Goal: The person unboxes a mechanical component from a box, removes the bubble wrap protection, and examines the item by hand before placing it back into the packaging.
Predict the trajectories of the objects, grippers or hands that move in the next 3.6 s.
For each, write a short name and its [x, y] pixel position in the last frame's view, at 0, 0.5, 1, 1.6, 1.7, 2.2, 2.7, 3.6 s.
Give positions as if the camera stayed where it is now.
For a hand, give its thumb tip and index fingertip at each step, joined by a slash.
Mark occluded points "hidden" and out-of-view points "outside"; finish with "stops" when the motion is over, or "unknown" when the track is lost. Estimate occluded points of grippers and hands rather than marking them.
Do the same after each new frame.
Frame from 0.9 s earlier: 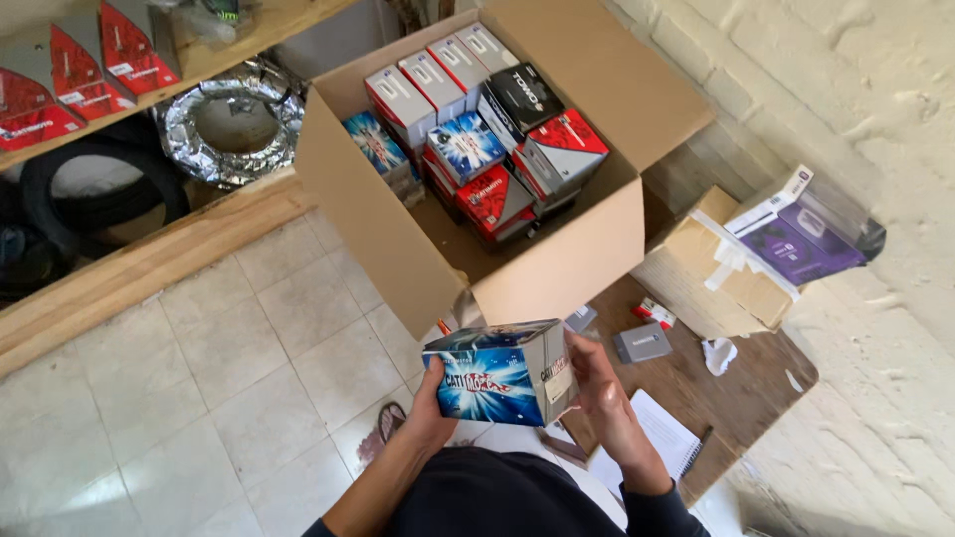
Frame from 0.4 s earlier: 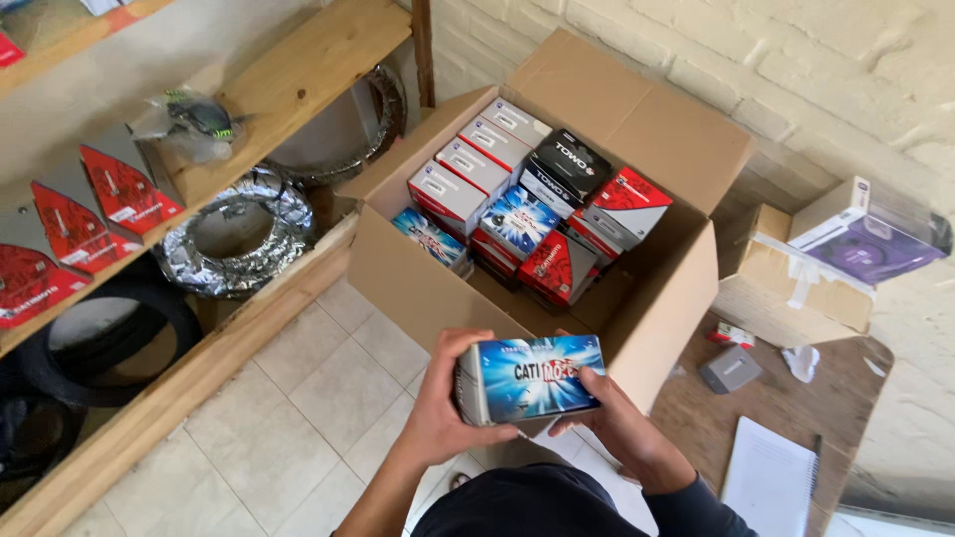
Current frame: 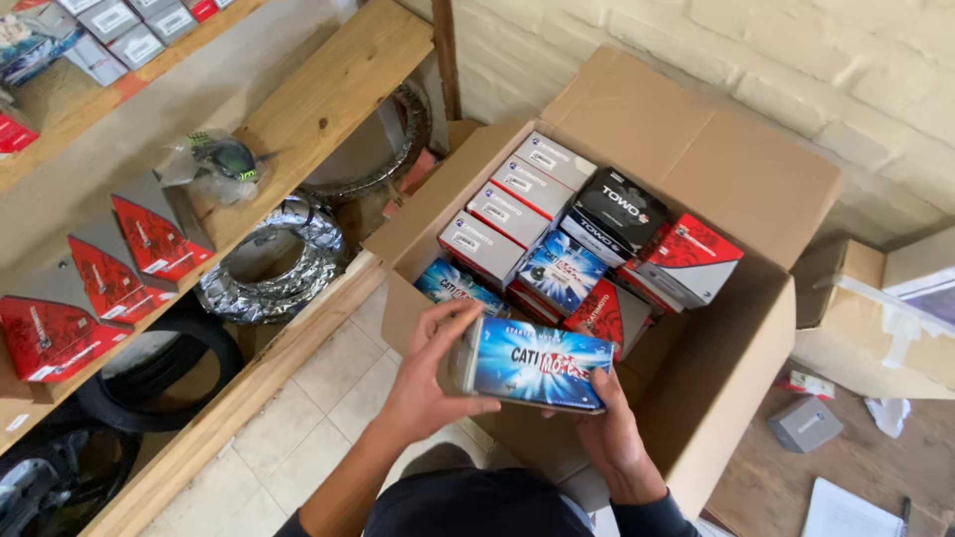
blue Catimoto product box: [534, 364] [525, 311] [516, 304] [479, 297] [474, 298] [453, 281] [452, 278] [430, 276]
left hand: [496, 404]/[478, 309] [424, 273]/[438, 237] [444, 269]/[458, 246] [451, 260]/[466, 238] [450, 256]/[466, 239] [458, 262]/[467, 245] [461, 276]/[471, 244] [387, 344]/[386, 339]
right hand: [595, 371]/[574, 336] [565, 327]/[583, 321] [553, 323]/[572, 320] [502, 309]/[530, 315] [498, 312]/[524, 321] [471, 299]/[518, 294] [471, 300]/[515, 289] [345, 356]/[369, 370]

